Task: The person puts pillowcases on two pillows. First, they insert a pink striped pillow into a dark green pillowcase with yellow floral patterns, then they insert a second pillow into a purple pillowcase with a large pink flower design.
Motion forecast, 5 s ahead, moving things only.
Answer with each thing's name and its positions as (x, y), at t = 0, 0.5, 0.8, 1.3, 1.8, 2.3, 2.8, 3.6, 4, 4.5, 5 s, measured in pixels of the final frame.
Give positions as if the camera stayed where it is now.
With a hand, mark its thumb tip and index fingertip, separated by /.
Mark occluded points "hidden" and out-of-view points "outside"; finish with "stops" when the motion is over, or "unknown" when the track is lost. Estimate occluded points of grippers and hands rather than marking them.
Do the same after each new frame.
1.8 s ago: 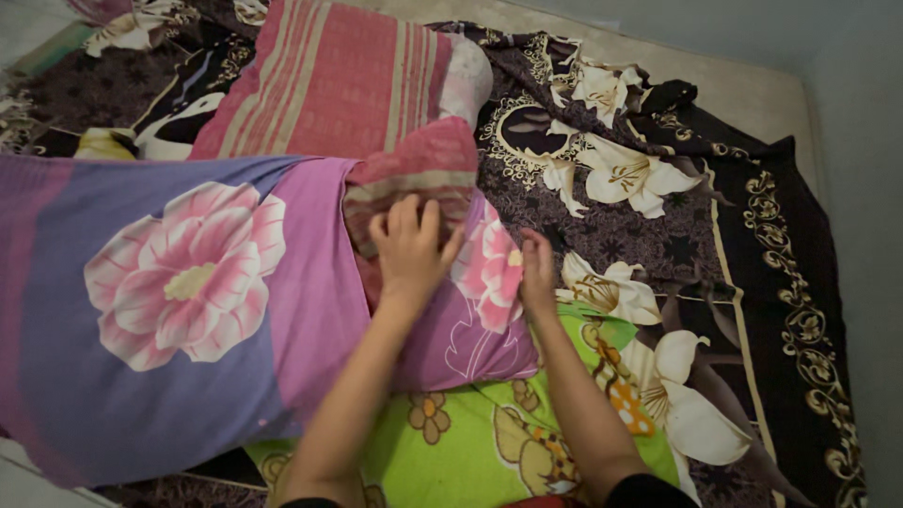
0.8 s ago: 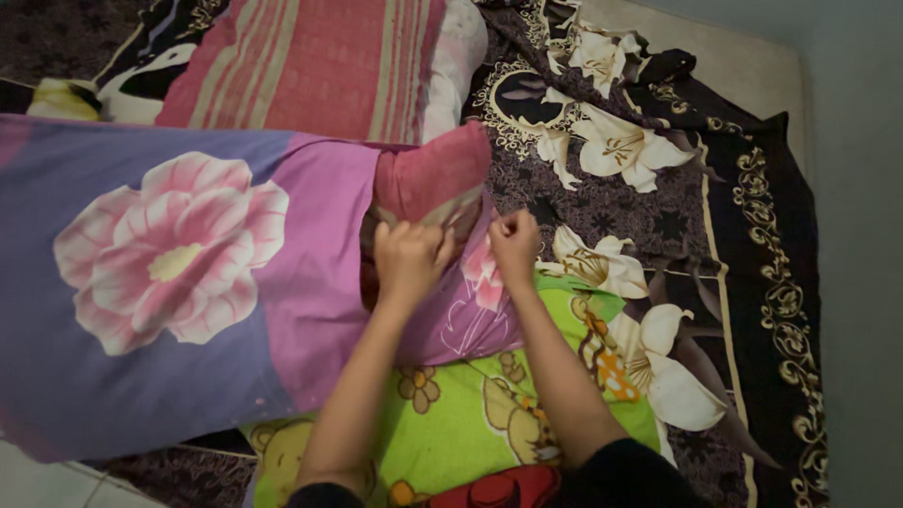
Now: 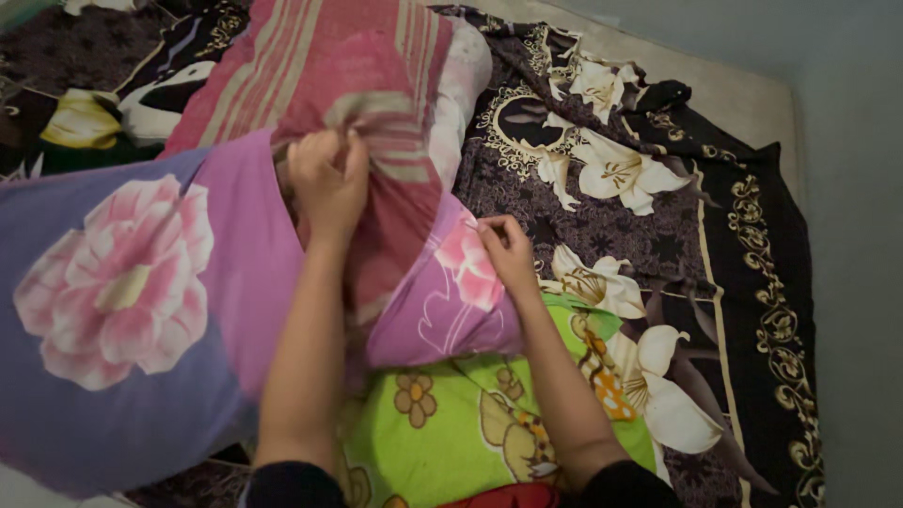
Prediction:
purple pillowcase with pink flower: (169, 310) (192, 294) (187, 298) (184, 307) (187, 311) (188, 310) (185, 305) (170, 317) (179, 315) (176, 322) (171, 326)
pink striped pillow: (370, 176) (382, 183) (382, 186) (375, 178) (376, 178) (375, 182) (388, 204) (387, 208) (390, 206) (371, 222) (362, 192)
left hand: (357, 134)/(340, 165) (392, 142)/(378, 153) (423, 166)/(390, 142) (435, 203)/(411, 201) (428, 205)/(418, 215) (426, 210)/(415, 222) (417, 231)/(403, 246) (427, 232)/(412, 245) (429, 238)/(416, 253) (419, 264)/(400, 284) (410, 206)/(393, 209)
right hand: (481, 230)/(481, 225) (489, 248)/(487, 244) (491, 247)/(488, 244) (490, 240)/(486, 241) (458, 230)/(458, 214) (472, 234)/(473, 234) (496, 260)/(498, 259) (471, 251)/(478, 249) (472, 250)/(484, 243) (473, 254)/(480, 252) (480, 259)/(478, 267)

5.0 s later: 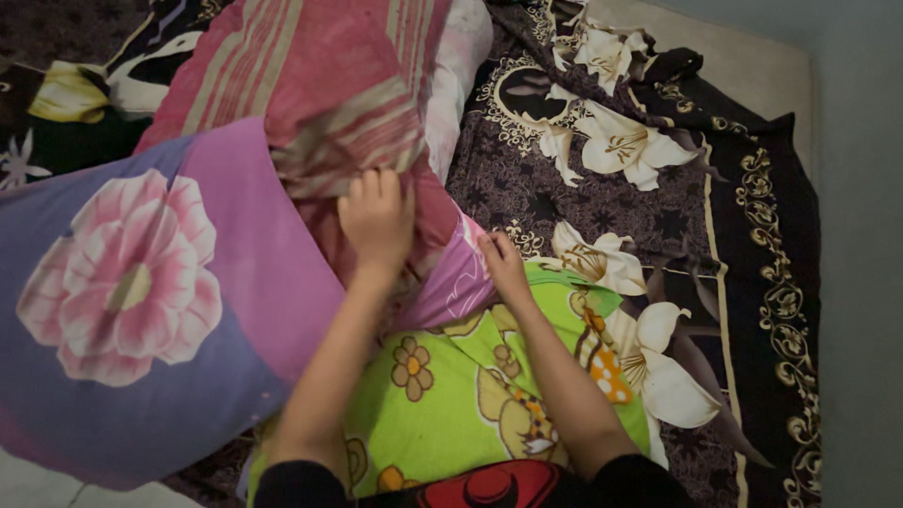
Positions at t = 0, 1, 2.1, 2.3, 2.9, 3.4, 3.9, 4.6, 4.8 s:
purple pillowcase with pink flower: (162, 303) (176, 297) (145, 318) (147, 315) (133, 322) (119, 317) (121, 310) (175, 280) (220, 279)
pink striped pillow: (360, 169) (360, 176) (346, 194) (346, 188) (348, 197) (351, 204) (360, 214) (445, 230) (482, 250)
left hand: (409, 183)/(392, 187) (467, 233)/(457, 233) (457, 251)/(438, 256) (459, 252)/(441, 253) (422, 263)/(411, 253) (224, 212)/(179, 192) (239, 175)/(185, 151) (295, 149)/(261, 113) (338, 165)/(308, 132)
right hand: (482, 239)/(479, 247) (493, 236)/(493, 237) (471, 232)/(477, 237) (468, 229)/(474, 234) (495, 212)/(497, 215) (429, 170)/(447, 152) (394, 168)/(419, 164) (527, 172)/(538, 163) (567, 184)/(578, 184)

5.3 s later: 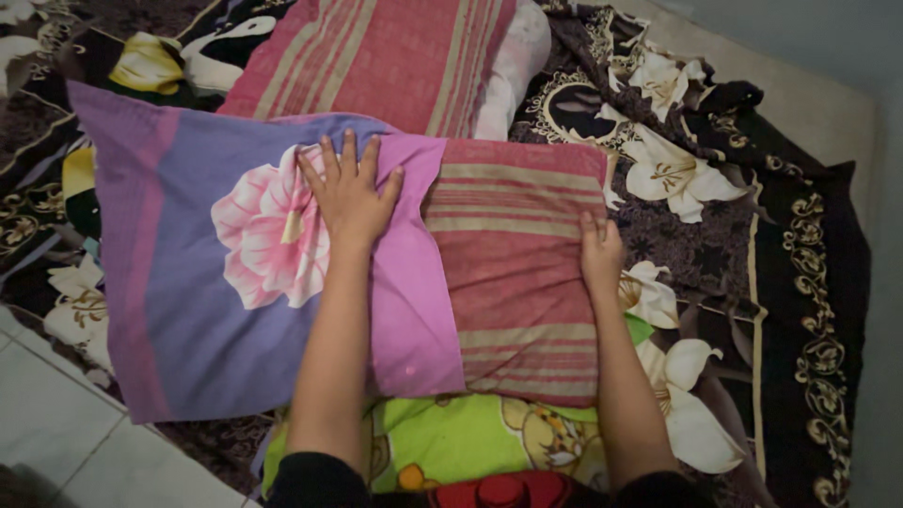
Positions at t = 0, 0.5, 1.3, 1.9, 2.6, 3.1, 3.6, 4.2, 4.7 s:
pink striped pillow: (515, 268) (516, 270) (507, 275) (502, 274) (512, 269) (507, 251) (512, 237) stops
left hand: (399, 171)/(371, 138) (398, 176)/(372, 145) (371, 167)/(347, 141) (342, 174)/(320, 148) (387, 282)/(352, 249) (385, 255)/(354, 221) (371, 255)/(340, 216) (377, 260)/(358, 235) (444, 297)/(415, 251)
right hand: (585, 216)/(593, 229) (497, 125)/(518, 109) (481, 159)/(494, 174) (484, 158)/(499, 148) (468, 322)/(490, 285) (484, 271)/(522, 272) (512, 242)/(541, 245) (520, 255)/(535, 243) (475, 337)/(470, 290)

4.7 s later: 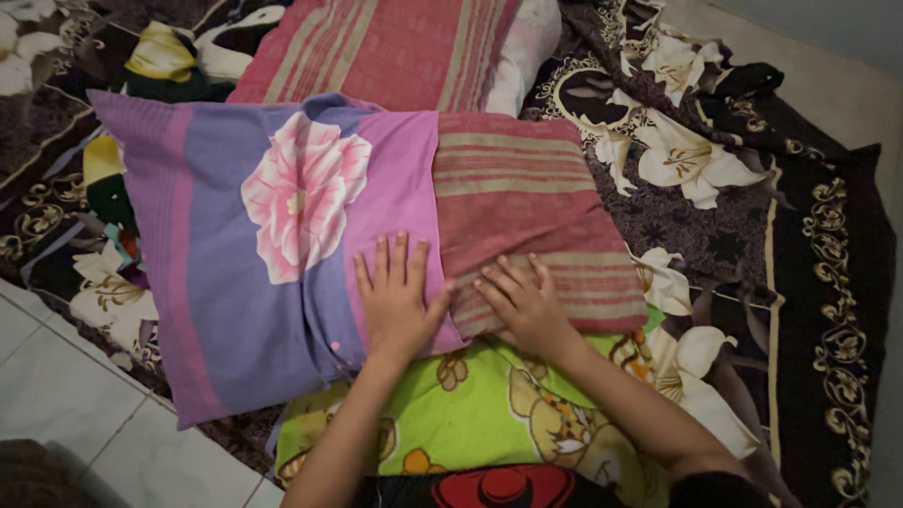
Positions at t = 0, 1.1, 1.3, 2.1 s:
purple pillowcase with pink flower: (282, 247) (290, 242) (290, 245) (297, 258)
left hand: (451, 286)/(422, 241) (453, 338)/(444, 260) (439, 339)/(429, 265) (355, 153)/(308, 119)
right hand: (482, 327)/(477, 280) (522, 289)/(505, 269) (525, 291)/(512, 278) (481, 105)/(487, 98)

